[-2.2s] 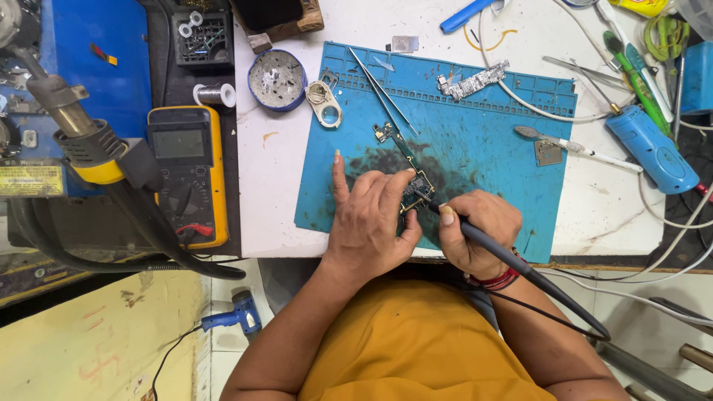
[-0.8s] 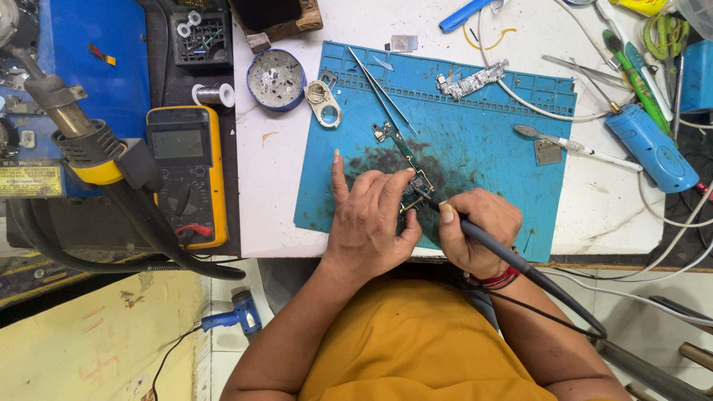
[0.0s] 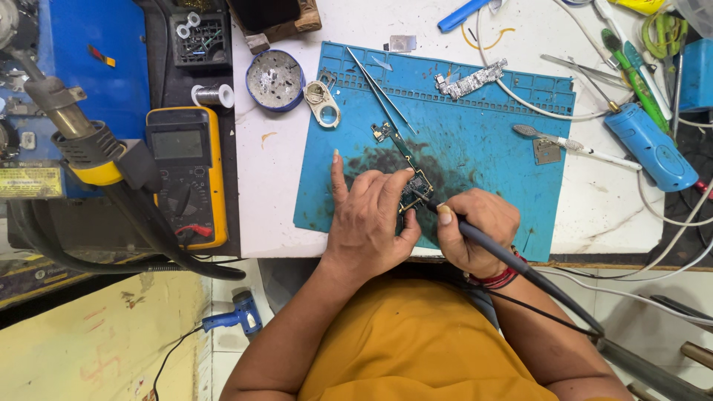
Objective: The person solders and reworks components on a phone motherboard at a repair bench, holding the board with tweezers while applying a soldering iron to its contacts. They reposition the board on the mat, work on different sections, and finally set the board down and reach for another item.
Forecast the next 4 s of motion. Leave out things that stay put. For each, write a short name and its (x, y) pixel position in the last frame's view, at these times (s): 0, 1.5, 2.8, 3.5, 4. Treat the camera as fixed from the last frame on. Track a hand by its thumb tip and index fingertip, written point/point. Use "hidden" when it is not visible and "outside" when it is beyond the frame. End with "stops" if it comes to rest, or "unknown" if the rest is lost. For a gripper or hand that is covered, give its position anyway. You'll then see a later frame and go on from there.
right hand: (442, 203)/(448, 208) (442, 203)/(449, 209) (458, 205)/(462, 210) (450, 205)/(454, 210) (451, 203)/(456, 209)

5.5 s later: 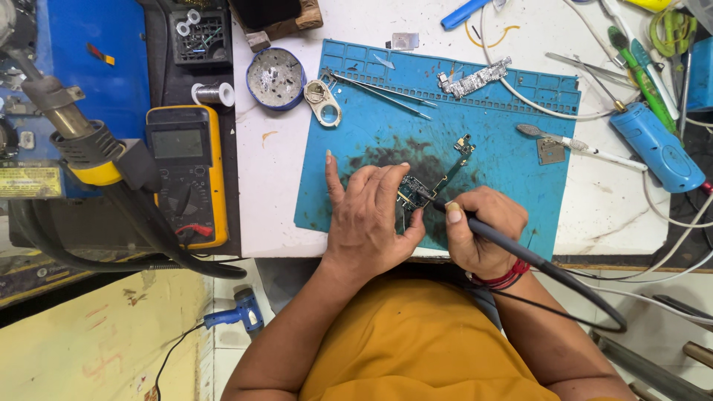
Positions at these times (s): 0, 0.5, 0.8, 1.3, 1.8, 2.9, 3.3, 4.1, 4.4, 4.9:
phone motherboard: (416, 193) (415, 193) (415, 193) (416, 192) (414, 188) (411, 179) stops
dark corded soldering iron: (479, 226) (477, 232) (475, 232) (485, 226) (535, 202) (568, 198) (539, 229) (529, 252) (535, 253) (520, 248)
left hand: (420, 213)/(402, 163) (420, 214)/(402, 164) (420, 214)/(402, 164) (419, 213)/(401, 164) (416, 210)/(399, 161) (409, 200)/(395, 163) stops
right hand: (452, 202)/(457, 209) (450, 206)/(456, 211) (450, 206)/(455, 213) (462, 201)/(463, 202) (511, 178)/(517, 176) (567, 188)/(551, 183) (514, 197)/(523, 203) (510, 226)/(515, 231) (515, 225)/(519, 230) (501, 224)/(501, 227)

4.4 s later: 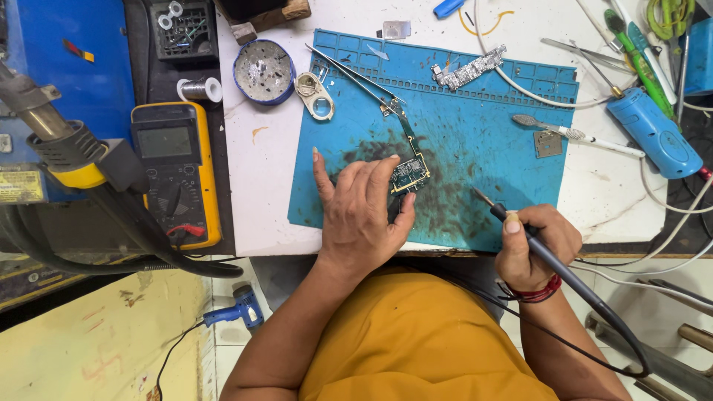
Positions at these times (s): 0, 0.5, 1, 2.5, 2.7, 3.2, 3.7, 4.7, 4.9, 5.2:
dark corded soldering iron: (533, 243) (517, 238) (486, 203) (483, 204) (481, 203) (478, 209) (473, 215) stops
right hand: (512, 215)/(517, 220) (498, 215)/(499, 218) (457, 178)/(464, 187) (452, 180)/(460, 188) (452, 180)/(459, 187) (447, 182)/(455, 191) (442, 185)/(451, 192) stops

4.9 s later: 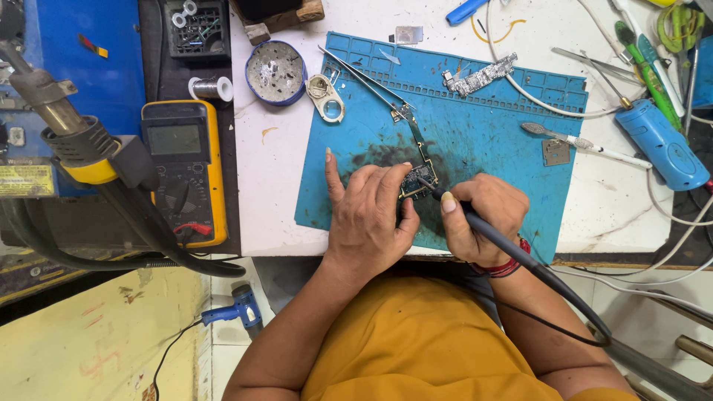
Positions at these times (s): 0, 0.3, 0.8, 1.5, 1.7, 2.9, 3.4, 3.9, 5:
dark corded soldering iron: (475, 221) (473, 222) (473, 221) (472, 221) (473, 220) (478, 216) (489, 209) (473, 210) (472, 211)
right hand: (448, 192)/(454, 199) (446, 192)/(454, 200) (444, 192)/(453, 199) (445, 192)/(452, 199) (446, 192)/(453, 199) (452, 187)/(459, 192) (456, 188)/(463, 185) (442, 186)/(449, 189) (443, 186)/(451, 191)

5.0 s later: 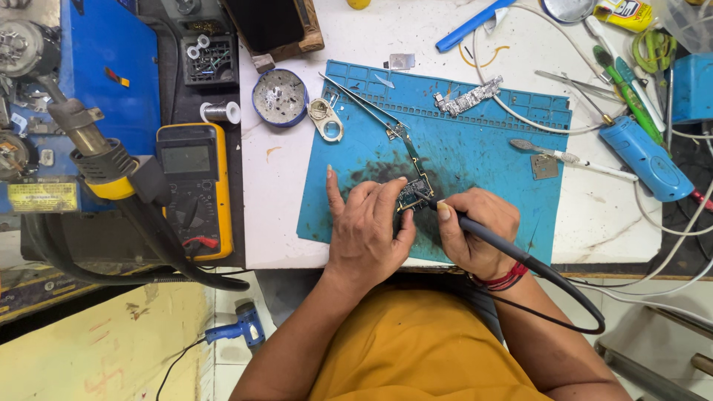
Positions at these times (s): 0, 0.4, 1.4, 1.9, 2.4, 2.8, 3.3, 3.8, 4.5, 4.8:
dark corded soldering iron: (470, 225) (470, 226) (485, 211) (479, 205) (480, 201) (478, 204) (474, 204) (473, 205) (470, 210) (469, 210)
pointed metal tweezers: (359, 99) (359, 99) (359, 99) (376, 111) (359, 96) (330, 187) (302, 203) (237, 163) (230, 123) (228, 125)
left hand: (409, 214)/(401, 177) (409, 215)/(401, 176) (393, 202)/(391, 168) (358, 112)/(360, 104) (355, 108)/(352, 92) (328, 194)/(320, 180) (316, 205)/(310, 191) (270, 148)/(261, 136) (259, 111)/(253, 106) (257, 111)/(253, 107)
right hand: (441, 201)/(449, 206) (442, 202)/(449, 207) (458, 190)/(459, 188) (452, 185)/(451, 182) (454, 184)/(456, 173) (452, 187)/(458, 173) (447, 187)/(454, 172) (444, 187)/(451, 173) (441, 191)/(449, 179) (440, 192)/(450, 178)

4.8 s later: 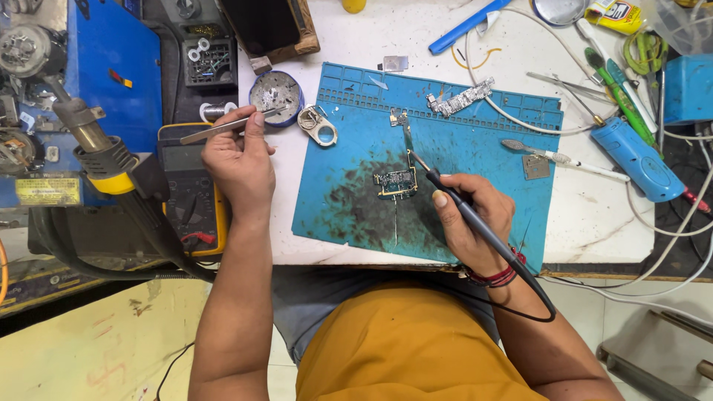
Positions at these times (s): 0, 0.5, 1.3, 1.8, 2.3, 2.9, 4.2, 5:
phone motherboard: (397, 182) (397, 182) (397, 182) (397, 182) (397, 182) (397, 182) (402, 185) (400, 198)
dark corded soldering iron: (466, 211) (464, 210) (473, 220) (469, 224) (463, 228) (456, 225) (473, 222) (471, 227)
pointed metal tweezers: (230, 126) (231, 124) (345, 185) (356, 192) (358, 192) (360, 191) (361, 189) (352, 190)
left hand: (258, 113)/(255, 109) (259, 112)/(257, 110) (373, 183)/(369, 178) (381, 188)/(376, 183) (382, 187)/(378, 183) (383, 187)/(378, 182) (389, 191)/(381, 188) (382, 187)/(374, 183)
right hand: (438, 193)/(447, 179) (436, 193)/(446, 179) (442, 201)/(447, 195) (444, 201)/(447, 206) (434, 206)/(439, 204) (427, 206)/(433, 204) (447, 198)/(452, 202) (443, 204)/(451, 212)

